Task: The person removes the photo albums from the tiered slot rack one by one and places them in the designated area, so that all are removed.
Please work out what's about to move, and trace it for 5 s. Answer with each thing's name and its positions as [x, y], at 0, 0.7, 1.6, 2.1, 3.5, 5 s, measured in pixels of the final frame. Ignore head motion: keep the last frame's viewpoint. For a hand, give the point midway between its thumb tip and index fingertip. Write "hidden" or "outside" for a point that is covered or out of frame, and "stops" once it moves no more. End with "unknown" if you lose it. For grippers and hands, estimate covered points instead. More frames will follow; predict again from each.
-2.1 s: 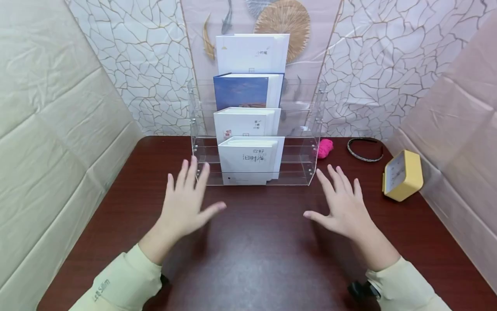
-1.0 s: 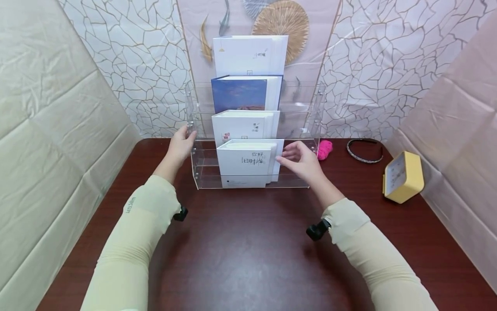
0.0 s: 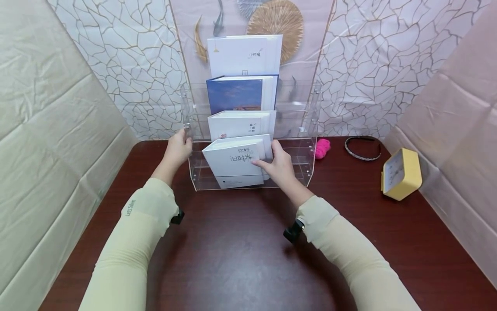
white album with black calligraphy: [238, 162] [232, 160] [239, 147] [314, 111] [355, 182] [351, 185]
right hand: [264, 156] [255, 151] [264, 137] [342, 111] [387, 195] [378, 200]

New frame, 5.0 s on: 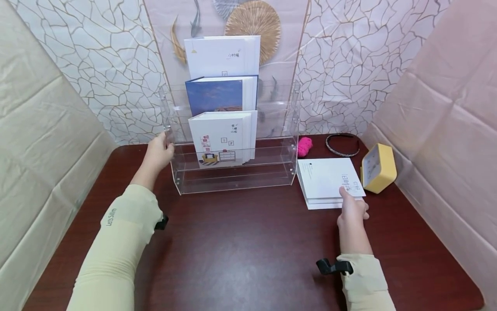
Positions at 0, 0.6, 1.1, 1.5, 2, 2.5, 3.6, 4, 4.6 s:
white album with yellow armchair illustration: [223, 139] [223, 139] [223, 139] [223, 139] [223, 139] [223, 140] [209, 134] [208, 134] [214, 121]
right hand: [357, 194] [321, 146] [282, 121] [265, 124] [257, 127] [248, 134] [229, 122] [228, 121] [236, 107]

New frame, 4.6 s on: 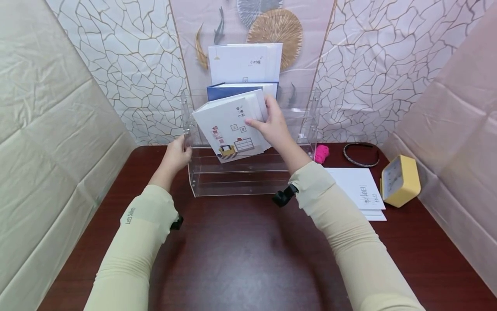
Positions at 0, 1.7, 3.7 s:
white album with yellow armchair illustration: [233, 126] [321, 108] [372, 238]
right hand: [255, 112] [357, 108] [400, 250]

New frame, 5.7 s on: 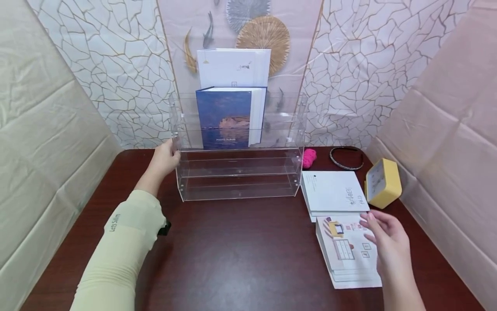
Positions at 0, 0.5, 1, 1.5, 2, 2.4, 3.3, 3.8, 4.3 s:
blue album with seaside cliff cover: [231, 118] [231, 118] [231, 118] [231, 118] [231, 118] [231, 118] [232, 118] [223, 115] [219, 111]
right hand: [373, 213] [336, 155] [304, 124] [287, 115] [275, 109] [267, 109] [255, 114] [247, 106] [243, 100]

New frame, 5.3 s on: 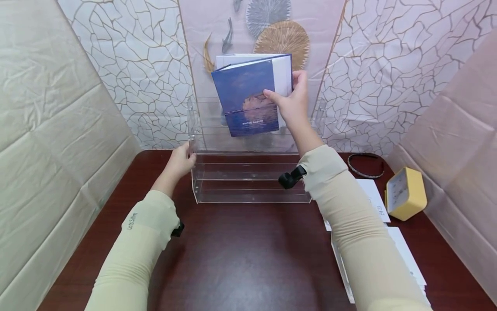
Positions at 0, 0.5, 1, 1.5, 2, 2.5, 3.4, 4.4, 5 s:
blue album with seaside cliff cover: [253, 95] [270, 92] [288, 93] [305, 117] [302, 172] [295, 227] [293, 238] stops
right hand: [281, 85] [298, 81] [315, 85] [331, 111] [328, 164] [315, 208] [314, 220] [318, 223] [310, 172]

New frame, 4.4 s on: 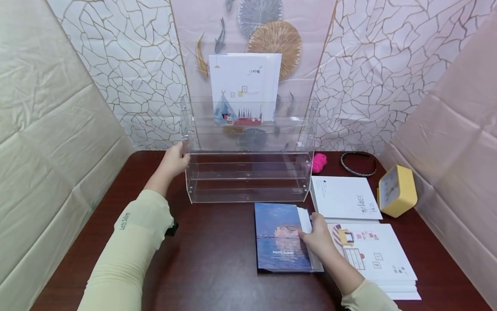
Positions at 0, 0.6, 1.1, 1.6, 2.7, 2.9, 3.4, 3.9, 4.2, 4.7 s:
white album with teepee illustration: [244, 89] [244, 89] [244, 89] [244, 89] [245, 89] [245, 89] [244, 89] [235, 82] [233, 77] [239, 68]
right hand: [312, 221] [303, 170] [305, 109] [300, 85] [272, 81] [270, 84] [269, 81] [261, 72] [259, 67] [265, 60]

